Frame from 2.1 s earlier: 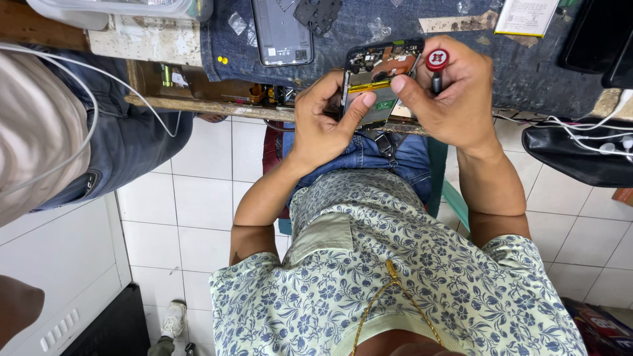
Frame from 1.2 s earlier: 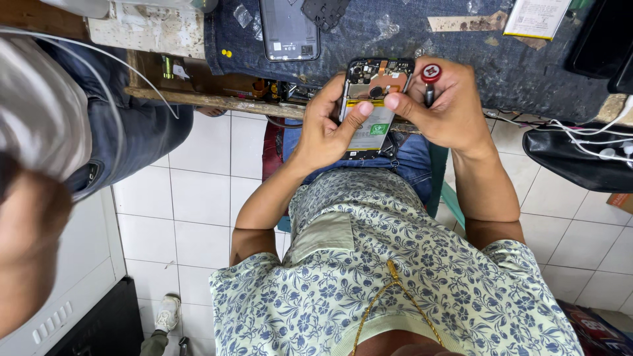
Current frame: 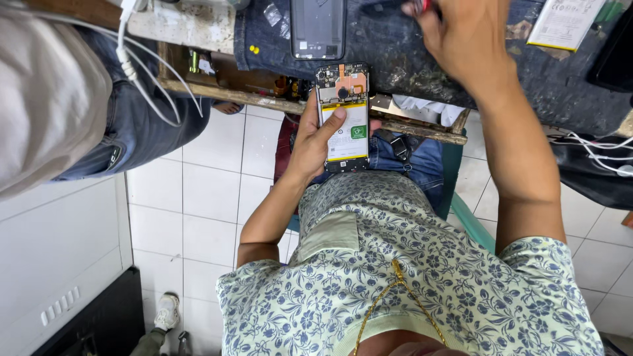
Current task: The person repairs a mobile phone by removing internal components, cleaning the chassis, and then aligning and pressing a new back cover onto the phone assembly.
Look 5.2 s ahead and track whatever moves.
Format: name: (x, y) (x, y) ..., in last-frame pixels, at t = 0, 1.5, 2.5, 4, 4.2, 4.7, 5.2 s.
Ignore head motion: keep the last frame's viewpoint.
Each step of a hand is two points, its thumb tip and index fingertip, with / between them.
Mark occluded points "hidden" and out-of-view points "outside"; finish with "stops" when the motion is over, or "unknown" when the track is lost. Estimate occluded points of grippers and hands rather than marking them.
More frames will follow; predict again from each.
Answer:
opened phone with exposed battery: (343, 117) (389, 90) (396, 94) (392, 113) (389, 119) (399, 81) (402, 61)
red-capped precision screwdriver: hidden (450, 70) (447, 80) (478, 43) (479, 44) (490, 5) outside
black motherboard cover plate: hidden (408, 41) (411, 46) (420, 59) (417, 63) (425, 13) outside
left hand: (343, 110)/(345, 86) (375, 80)/(395, 52) (379, 71)/(400, 64) (378, 69)/(399, 73) (376, 71)/(400, 72) (385, 107)/(365, 49) (394, 105)/(365, 40)

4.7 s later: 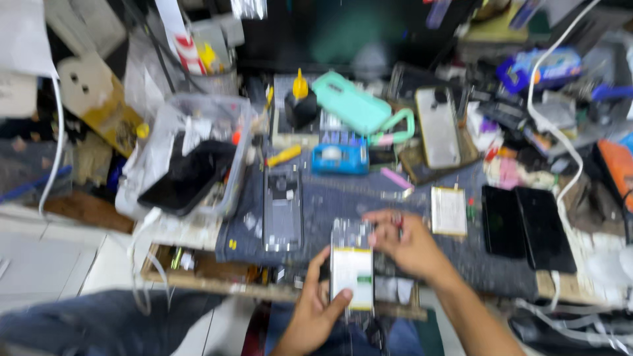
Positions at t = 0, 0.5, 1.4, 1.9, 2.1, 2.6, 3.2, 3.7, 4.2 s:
opened phone with exposed battery: (352, 269) (352, 256) stops
red-capped precision screwdriver: (398, 223) (407, 204) (395, 228) (381, 226) (381, 226) (377, 226) (376, 213) (366, 209) (371, 206)
black motherboard cover plate: (352, 233) (350, 222) (356, 221) stops
left hand: (348, 289)/(329, 249) (355, 287)/(328, 243) (299, 230)/(298, 228) (354, 238)/(351, 233) (359, 239)/(352, 233) (360, 233)/(353, 229) (350, 230)/(359, 219) (339, 236)/(353, 217) (278, 208)/(285, 199)
right hand: (370, 244)/(365, 224) (400, 204)/(402, 188) (391, 225)/(396, 210) (377, 227)/(391, 208) (377, 229)/(389, 210) (375, 225)/(386, 210) (374, 215)/(378, 198) (363, 210)/(362, 193) (357, 209)/(357, 187)

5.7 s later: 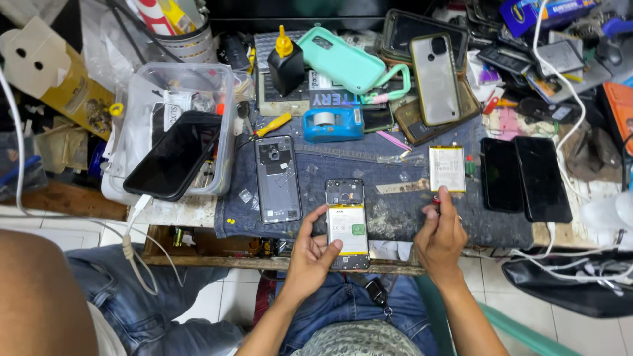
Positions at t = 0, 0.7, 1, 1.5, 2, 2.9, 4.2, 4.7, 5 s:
opened phone with exposed battery: (347, 224) (353, 225) (355, 221) (379, 221) (355, 212) (340, 211) stops
red-capped precision screwdriver: (436, 204) (455, 199) (452, 198) (452, 203) (451, 205) (423, 197) (371, 169) (365, 166) (376, 158)
black motherboard cover plate: (344, 192) (353, 189) (357, 185) (385, 185) (352, 180) (343, 182) stops
left hand: (339, 243)/(325, 207) (346, 246)/(327, 207) (348, 251)/(328, 208) (368, 251)/(349, 205) (346, 246)/(329, 213) (274, 179)/(272, 177) (351, 181)/(344, 175) (350, 174)/(346, 170) (353, 175)/(347, 170)
right hand: (435, 209)/(447, 188) (451, 201)/(459, 179) (445, 200)/(456, 178) (440, 203)/(450, 185) (436, 203)/(447, 185) (411, 197)/(423, 190) (369, 169)/(376, 150) (361, 164)/(367, 147) (369, 156)/(376, 139)

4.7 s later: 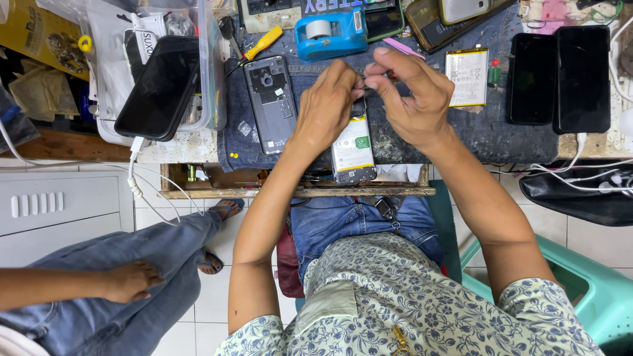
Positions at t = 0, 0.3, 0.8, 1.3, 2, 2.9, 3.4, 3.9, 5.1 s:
red-capped precision screwdriver: (378, 79) (392, 67) (390, 70) (369, 81) (368, 83) (372, 78) (386, 78) (391, 94) (363, 99)
left hand: (360, 91)/(354, 86) (363, 92)/(356, 86) (366, 93)/(354, 86) (359, 96)/(358, 86) (273, 97)/(285, 82) (272, 104)/(273, 98) (270, 95)/(261, 98) (350, 109)/(344, 103) (339, 122)/(356, 107)
right hand: (374, 77)/(381, 52) (384, 65)/(393, 38) (382, 71)/(390, 44) (372, 74)/(374, 55) (360, 79)/(354, 54) (364, 79)/(358, 50) (389, 67)/(388, 42) (392, 86)/(398, 60) (368, 100)/(358, 82)

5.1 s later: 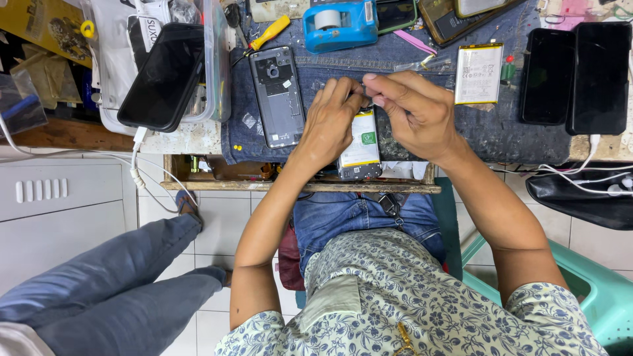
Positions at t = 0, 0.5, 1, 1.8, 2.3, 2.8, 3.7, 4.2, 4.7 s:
red-capped precision screwdriver: (372, 93) (371, 92) (375, 93) (372, 89) (384, 91) (368, 89) (337, 78) stops
left hand: (347, 116)/(365, 101) (291, 100)/(299, 88) (285, 116)/(282, 91) (292, 90)/(283, 91) (358, 114)/(349, 107) (347, 109)/(346, 102) (289, 102)/(302, 78) (276, 100)/(278, 94) (280, 100)/(281, 99)
right hand: (378, 94)/(368, 75) (371, 97)/(361, 75) (372, 96)/(364, 66) (376, 94)/(367, 57) (380, 95)/(388, 56) (369, 88)/(371, 54) (334, 83)/(324, 56) (330, 85)/(314, 60) (335, 82)/(322, 55)

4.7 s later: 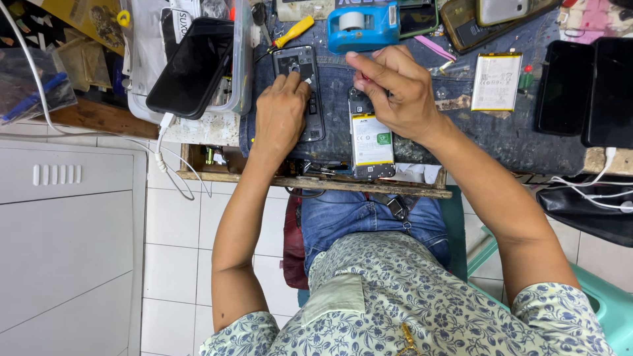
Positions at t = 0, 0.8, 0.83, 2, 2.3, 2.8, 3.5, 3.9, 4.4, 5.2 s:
red-capped precision screwdriver: (361, 79) (428, 81) (429, 81) (397, 91) (401, 93) (398, 95) (410, 86) (417, 92) (383, 78) (361, 80)
left hand: (302, 98)/(302, 97) (391, 102)/(385, 95) (391, 102)/(385, 96) (371, 115)/(386, 101) (307, 100)/(319, 84) (308, 121)/(310, 119) (302, 118)/(308, 116) (310, 119)/(312, 113) (350, 91)/(350, 86) (346, 99)/(344, 93)
right hand: (358, 83)/(349, 55) (428, 76)/(436, 45) (428, 77)/(436, 46) (397, 98)/(399, 68) (398, 99)/(394, 71) (392, 97)/(391, 65) (415, 82)/(417, 44) (417, 87)/(428, 48) (383, 73)/(390, 35) (354, 80)/(353, 45)

